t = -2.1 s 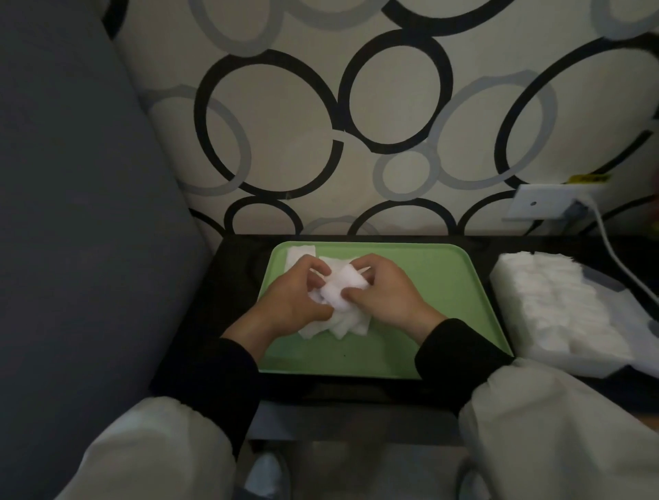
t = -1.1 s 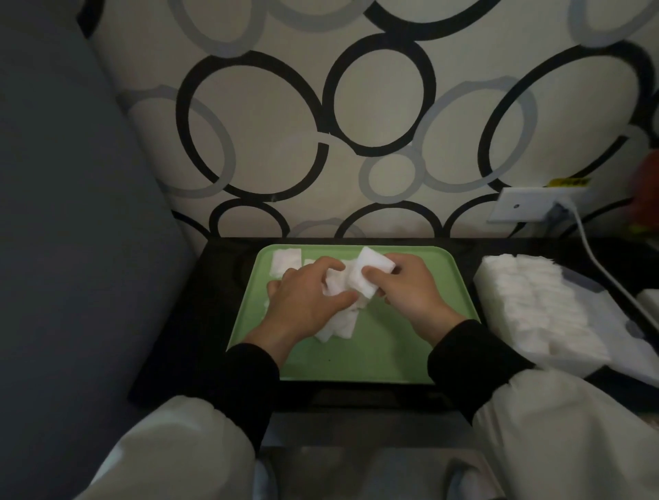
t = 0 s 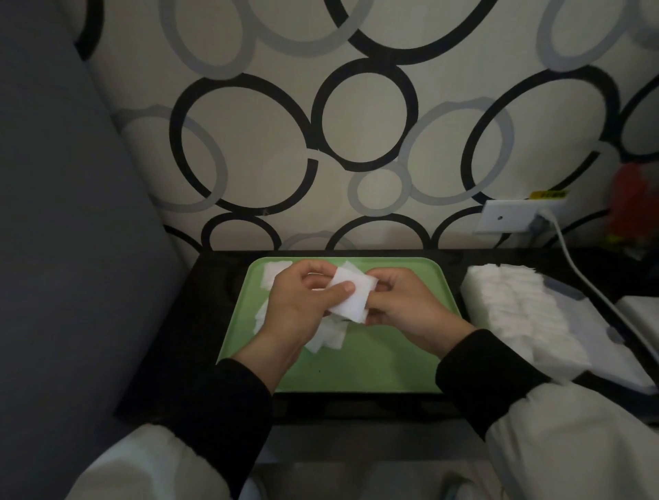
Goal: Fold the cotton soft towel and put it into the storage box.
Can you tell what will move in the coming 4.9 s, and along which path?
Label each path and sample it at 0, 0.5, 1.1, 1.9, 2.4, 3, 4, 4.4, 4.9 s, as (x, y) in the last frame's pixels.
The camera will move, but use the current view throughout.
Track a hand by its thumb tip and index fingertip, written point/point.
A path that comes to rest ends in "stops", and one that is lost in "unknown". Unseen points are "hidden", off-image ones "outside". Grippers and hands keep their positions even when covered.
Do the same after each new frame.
white cotton pad stack: (351, 292) (349, 294) (382, 278) (367, 288) (366, 289) (342, 291) (420, 297) (519, 296) (550, 309)
left hand: (350, 287)/(336, 274) (351, 288)/(336, 273) (311, 322)/(310, 304) (311, 307)/(304, 291) (308, 271)/(311, 270) (337, 285)/(326, 282) (423, 293)/(392, 274) (473, 303)/(462, 293) (507, 353)/(506, 260)
right hand: (351, 298)/(350, 293) (359, 266)/(345, 281) (381, 280)/(378, 272) (366, 289)/(364, 286) (368, 289)/(363, 288) (342, 297)/(334, 291) (415, 291)/(410, 288) (517, 293)/(516, 287) (564, 309)/(556, 301)

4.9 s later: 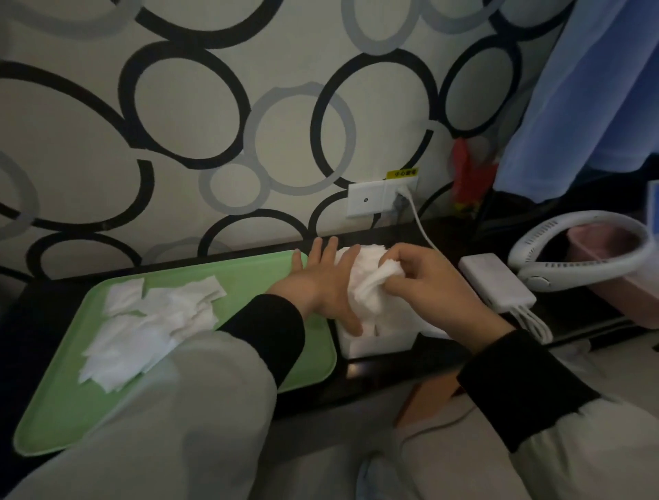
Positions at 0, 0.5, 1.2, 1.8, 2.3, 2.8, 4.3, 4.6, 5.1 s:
white cotton pad stack: (375, 286) (377, 283) (369, 334) (356, 332) hidden hidden hidden hidden hidden
white cotton pad stack: (124, 297) (124, 297) (124, 297) (124, 297) (124, 297) (125, 296) (139, 341) (72, 341) (69, 337)
left hand: (358, 332)/(356, 241) (364, 338)/(368, 246) (364, 322)/(356, 251) (346, 318)/(341, 251) (254, 307)/(245, 273) (77, 305)/(92, 296) (117, 350)/(128, 340) (44, 339)/(39, 333) (37, 333)/(26, 333)
right hand: (386, 283)/(377, 277) (388, 283)/(377, 273) (382, 326)/(369, 323) (364, 321)/(360, 318) (295, 304)/(295, 310) (197, 329)/(186, 326) (106, 369)/(123, 338) (169, 327)/(158, 320) (99, 364)/(126, 341)

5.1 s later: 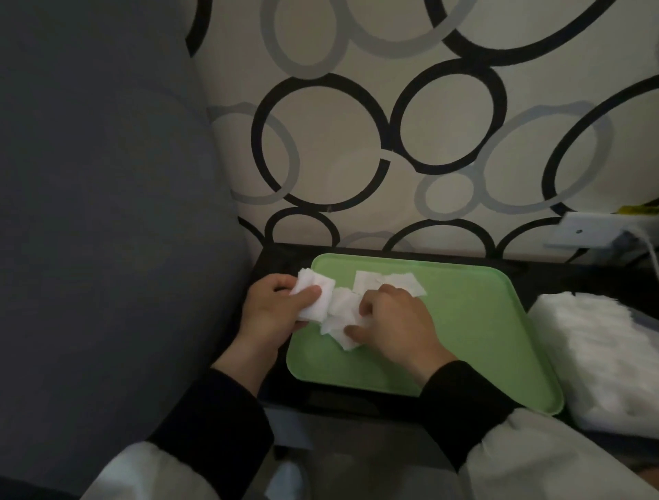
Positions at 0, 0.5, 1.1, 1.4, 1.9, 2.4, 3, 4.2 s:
white cotton pad stack: (314, 295) (328, 299) (390, 295) (398, 297) (393, 296) (331, 290) (317, 304) (407, 323)
left hand: (318, 288)/(307, 285) (334, 291)/(322, 282) (392, 292)/(393, 289) (395, 294)/(407, 285) (381, 282)/(398, 283) (333, 282)/(335, 280) (320, 296)/(323, 292) (403, 299)/(408, 305)
right hand: (344, 325)/(360, 312) (393, 287)/(389, 290) (405, 296)/(397, 281) (400, 299)/(401, 287) (394, 300)/(403, 287) (397, 309)/(401, 305) (359, 329)/(358, 318) (415, 312)/(411, 306)

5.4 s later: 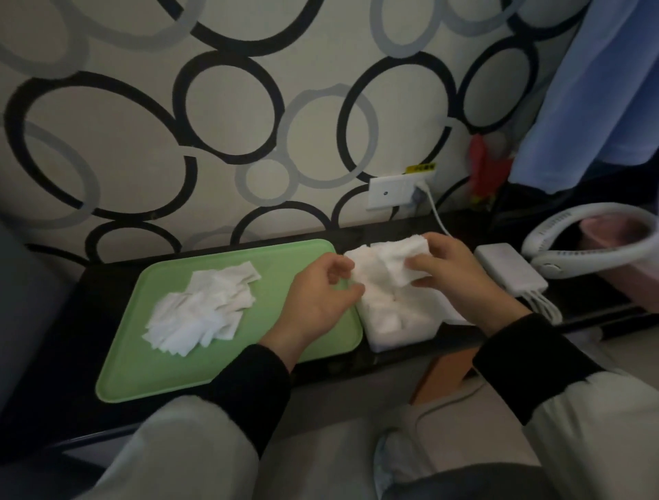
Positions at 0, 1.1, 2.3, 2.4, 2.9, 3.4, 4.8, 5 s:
white cotton pad stack: (404, 260) (391, 309) hidden hidden hidden hidden hidden hidden
white cotton pad stack: hidden hidden hidden hidden (206, 308) (205, 305) (152, 306) (160, 305)
left hand: (361, 285)/(351, 265) (388, 302)/(370, 246) (262, 292)/(266, 277) (227, 296)/(236, 285) (190, 321)/(188, 298) (184, 311)/(180, 290) (152, 301)/(149, 294) (160, 303)/(156, 294)
right hand: (405, 262)/(399, 254) (401, 306)/(387, 301) (312, 296)/(300, 298) (286, 304)/(276, 308) (217, 322)/(225, 313) (215, 301)/(217, 302) (201, 318)/(204, 314) (218, 296)/(214, 291)

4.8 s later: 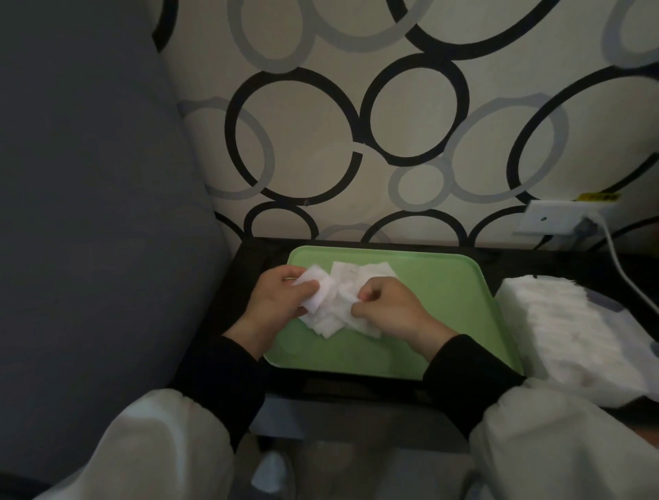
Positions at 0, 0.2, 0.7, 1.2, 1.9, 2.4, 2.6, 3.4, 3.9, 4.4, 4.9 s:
white cotton pad stack: (314, 288) (319, 288) (370, 299) (371, 298) (325, 287) (328, 288) (340, 292) (401, 302) (405, 309) stops
left hand: (316, 282)/(315, 276) (322, 287)/(317, 277) (360, 289)/(371, 290) (365, 279)/(374, 286) (321, 287)/(323, 275) (324, 286)/(329, 279) (335, 289)/(340, 281) (393, 312)/(397, 297) (391, 315)/(391, 288) (399, 314)/(403, 293) (401, 300)/(405, 294)
right hand: (355, 310)/(361, 307) (378, 294)/(374, 288) (377, 294)/(379, 283) (371, 300)/(381, 291) (353, 324)/(379, 321) (399, 287)/(407, 288) (405, 287)/(414, 287) (411, 309)/(413, 280) (421, 316)/(412, 286) (424, 303)/(407, 283) (415, 308)/(414, 279)

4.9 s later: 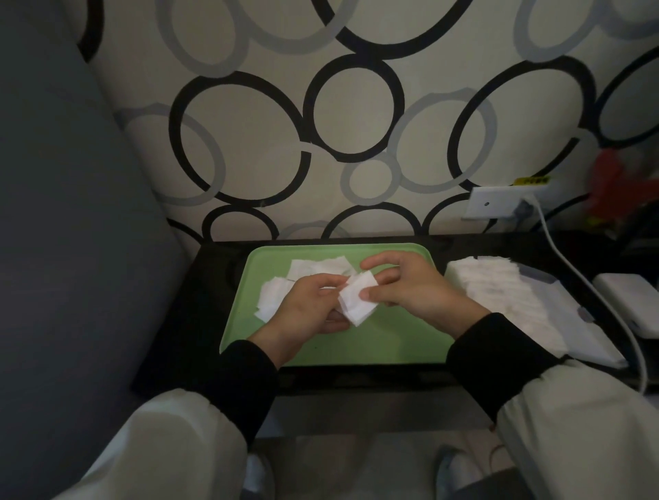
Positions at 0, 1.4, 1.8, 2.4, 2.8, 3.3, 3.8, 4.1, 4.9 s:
white cotton pad stack: (357, 298) (531, 308) (510, 326) (491, 339) (492, 342) hidden hidden hidden hidden
left hand: (350, 290)/(354, 284) (498, 345)/(485, 255) (492, 330)/(491, 256) (496, 328)/(486, 258) (491, 334)/(486, 258) (464, 313)/(458, 255) (323, 300)/(320, 280) (278, 289)/(280, 276) (313, 312)/(313, 282)
right hand: (362, 296)/(361, 269) (542, 314)/(536, 303) (516, 327)/(510, 314) (503, 333)/(495, 329) (506, 337)/(483, 336) (503, 335)/(494, 337) (386, 312)/(378, 316) (366, 292)/(355, 293) (346, 262)/(344, 256)

